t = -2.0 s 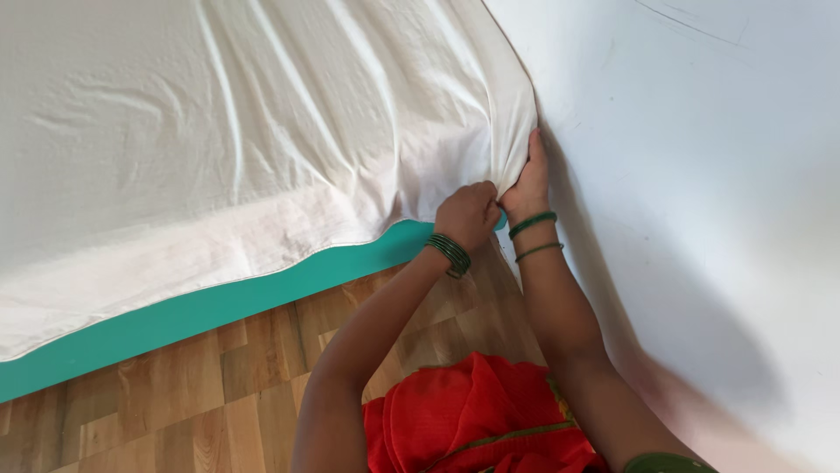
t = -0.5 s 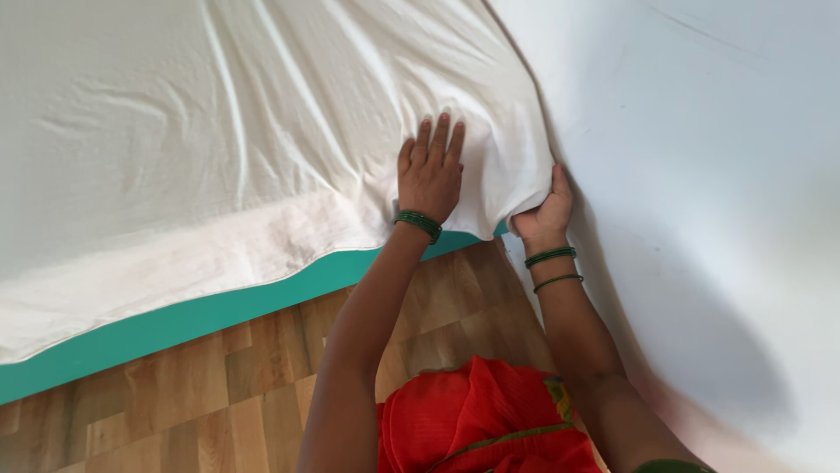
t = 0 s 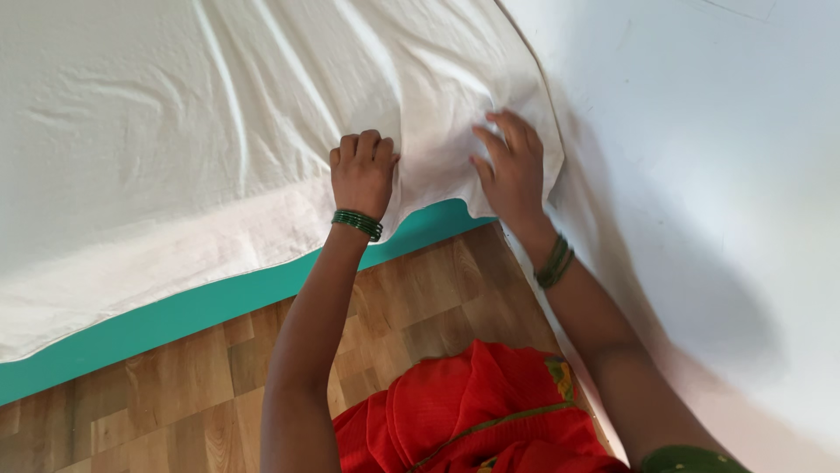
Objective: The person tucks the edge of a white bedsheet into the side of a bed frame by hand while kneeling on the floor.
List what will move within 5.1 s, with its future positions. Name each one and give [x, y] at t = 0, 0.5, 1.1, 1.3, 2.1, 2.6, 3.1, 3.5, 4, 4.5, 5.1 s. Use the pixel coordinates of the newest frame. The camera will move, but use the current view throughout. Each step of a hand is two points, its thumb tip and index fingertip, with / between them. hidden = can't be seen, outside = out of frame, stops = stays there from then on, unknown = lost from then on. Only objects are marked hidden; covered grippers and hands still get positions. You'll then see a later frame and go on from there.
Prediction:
white bedsheet: [256, 131] [252, 117] [263, 126] [261, 131] [272, 131] [274, 137] [272, 143] [274, 147] [270, 141] [268, 144] [275, 145]
left hand: [393, 156]/[389, 145] [381, 146]/[381, 146] [360, 156]/[370, 141] [351, 150]/[352, 145] [391, 177]/[371, 143] [391, 238]/[394, 216] [404, 220]/[386, 199] [406, 221]/[390, 197] [317, 240]/[298, 220] [336, 224]/[303, 220] [336, 219]/[310, 217]
right hand: [476, 161]/[479, 131] [484, 114]/[481, 116] [479, 137]/[477, 117] [481, 130]/[479, 121] [464, 198]/[462, 168] [454, 203]/[458, 176] [452, 208]/[458, 175] [411, 215]/[399, 194] [397, 219]/[398, 195] [386, 244]/[382, 218] [342, 229]/[342, 215]

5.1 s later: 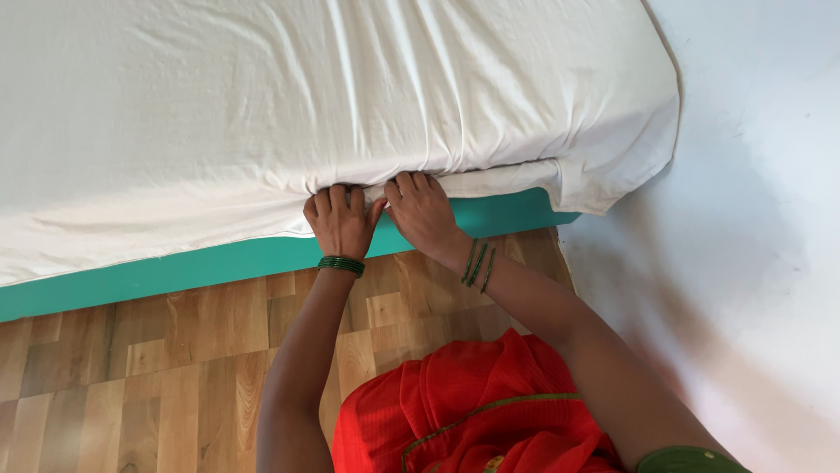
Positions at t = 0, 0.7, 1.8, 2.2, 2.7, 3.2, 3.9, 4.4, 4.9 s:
left hand: [383, 197]/[357, 192] [322, 199]/[303, 194] [318, 197]/[302, 205] [311, 198]/[297, 200] [394, 207]/[384, 192] [443, 201]/[431, 170] [467, 202]/[465, 177] [487, 191]/[478, 164] [531, 200]/[532, 165]
right hand: [389, 208]/[392, 193] [389, 218]/[387, 183] [390, 210]/[384, 185] [436, 201]/[437, 174] [434, 197]/[439, 175] [449, 202]/[443, 174] [498, 187]/[501, 164] [536, 184]/[552, 158] [538, 156]/[546, 157]

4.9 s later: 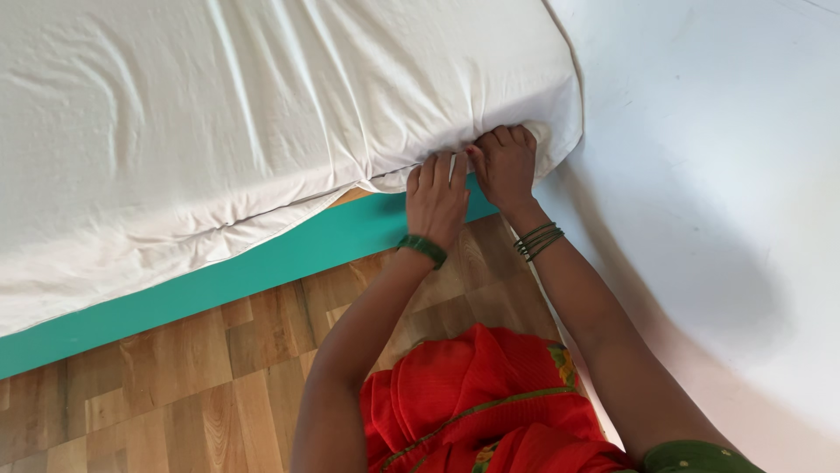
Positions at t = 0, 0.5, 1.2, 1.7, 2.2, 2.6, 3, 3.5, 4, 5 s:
white bedsheet: [256, 116] [257, 116] [244, 115] [249, 114] [257, 107] [254, 113] [250, 114] [257, 108] [257, 104] [221, 128]
left hand: [466, 192]/[460, 157] [459, 173]/[462, 150] [485, 182]/[480, 140] [483, 176]/[487, 141] [457, 198]/[455, 165] [357, 200]/[340, 180] [365, 205]/[346, 183] [305, 217]/[283, 202] [290, 218]/[259, 215] [294, 223]/[275, 200]
right hand: [469, 147]/[478, 147] [507, 144]/[510, 141] [496, 129]/[508, 131] [497, 144]/[495, 134] [497, 133]/[500, 129] [497, 135]/[500, 130] [387, 203]/[383, 189] [374, 195]/[370, 180] [373, 195]/[369, 180] [287, 222]/[280, 208]

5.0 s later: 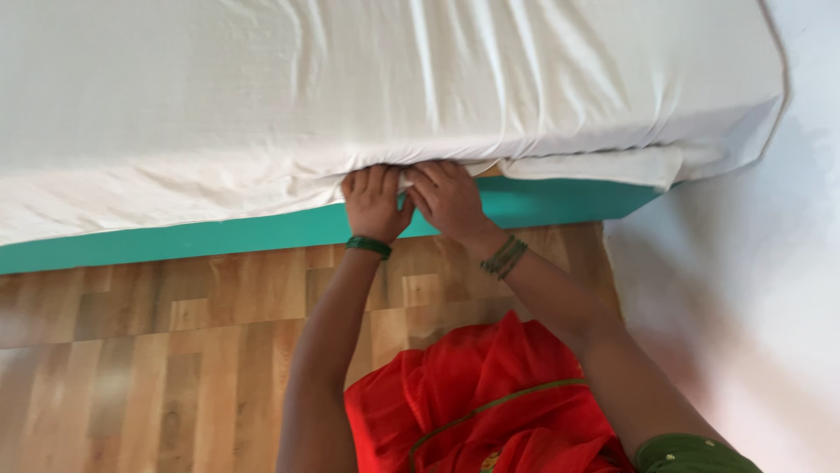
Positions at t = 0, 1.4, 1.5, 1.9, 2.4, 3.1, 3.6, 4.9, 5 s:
white bedsheet: [374, 92] [340, 93] [339, 90] [340, 86] [322, 102] [298, 120] [288, 120] [293, 114] [297, 112]
left hand: [410, 193]/[400, 168] [338, 190]/[337, 173] [336, 196]/[334, 177] [345, 210]/[333, 179] [343, 216]/[331, 181] [280, 223]/[262, 193] [255, 215]/[247, 195] [264, 216]/[249, 190] [267, 214]/[252, 187]
right hand: [412, 191]/[411, 177] [358, 197]/[354, 174] [358, 196]/[351, 174] [350, 201]/[355, 189] [354, 156]/[353, 155] [323, 204]/[318, 183] [295, 233]/[287, 209] [339, 206]/[331, 184] [340, 204]/[333, 183]

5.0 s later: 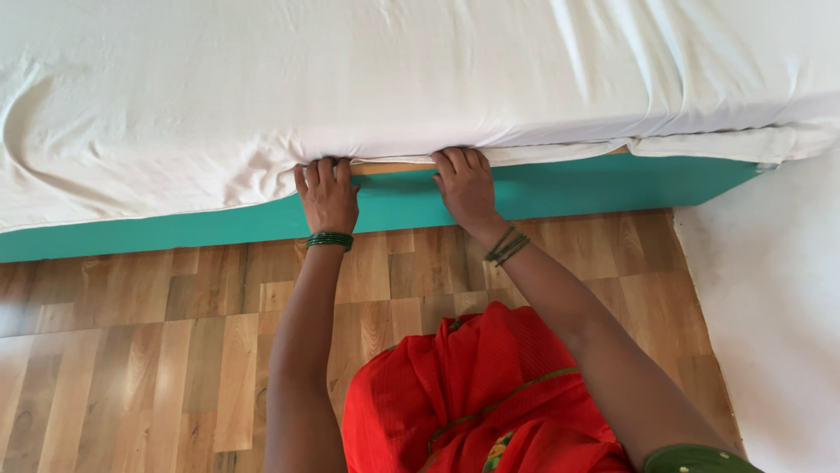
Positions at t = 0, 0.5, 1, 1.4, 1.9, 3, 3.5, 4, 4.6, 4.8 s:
white bedsheet: [398, 84] [408, 80] [423, 77] [428, 76] [432, 76] [432, 61] [438, 64] [446, 65] [450, 63] [448, 71]
left hand: [354, 189]/[344, 162] [431, 182]/[426, 151] [433, 186]/[429, 159] [465, 191]/[463, 158] [467, 186]/[465, 156] [442, 145]/[443, 145] [431, 175]/[425, 150] [444, 172]/[426, 157] [429, 168]/[411, 161] [325, 139]/[336, 154]
right hand: [435, 177]/[433, 155] [442, 175]/[436, 154] [488, 178]/[489, 155] [483, 175]/[488, 156] [520, 176]/[524, 154] [462, 181]/[464, 155] [470, 188]/[463, 155] [491, 180]/[491, 147] [496, 175]/[508, 157] [495, 175]/[509, 158]

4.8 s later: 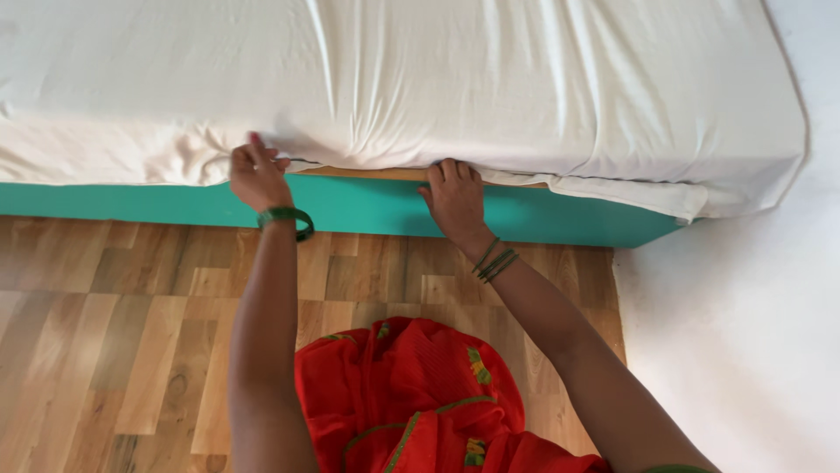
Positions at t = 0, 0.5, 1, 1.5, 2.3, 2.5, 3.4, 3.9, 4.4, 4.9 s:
white bedsheet: [381, 87] [315, 98] [272, 89] [263, 90] [263, 90] [264, 88] [253, 92] [227, 93] [218, 88] [216, 91]
left hand: [255, 136]/[267, 151] [261, 150]/[271, 164] [287, 203]/[278, 178] [250, 186]/[229, 163] [198, 188]/[177, 159] [178, 182]/[153, 160] [184, 198]/[157, 173] [189, 199]/[171, 163] [166, 190]/[144, 157] [163, 184]/[145, 161]
right hand: [420, 191]/[432, 177] [403, 209]/[415, 180] [301, 191]/[292, 165] [306, 190]/[307, 168] [245, 188]/[242, 159] [248, 188]/[246, 164] [217, 191]/[210, 173] [224, 189]/[225, 171] [231, 183]/[234, 166] [225, 199]/[221, 166]

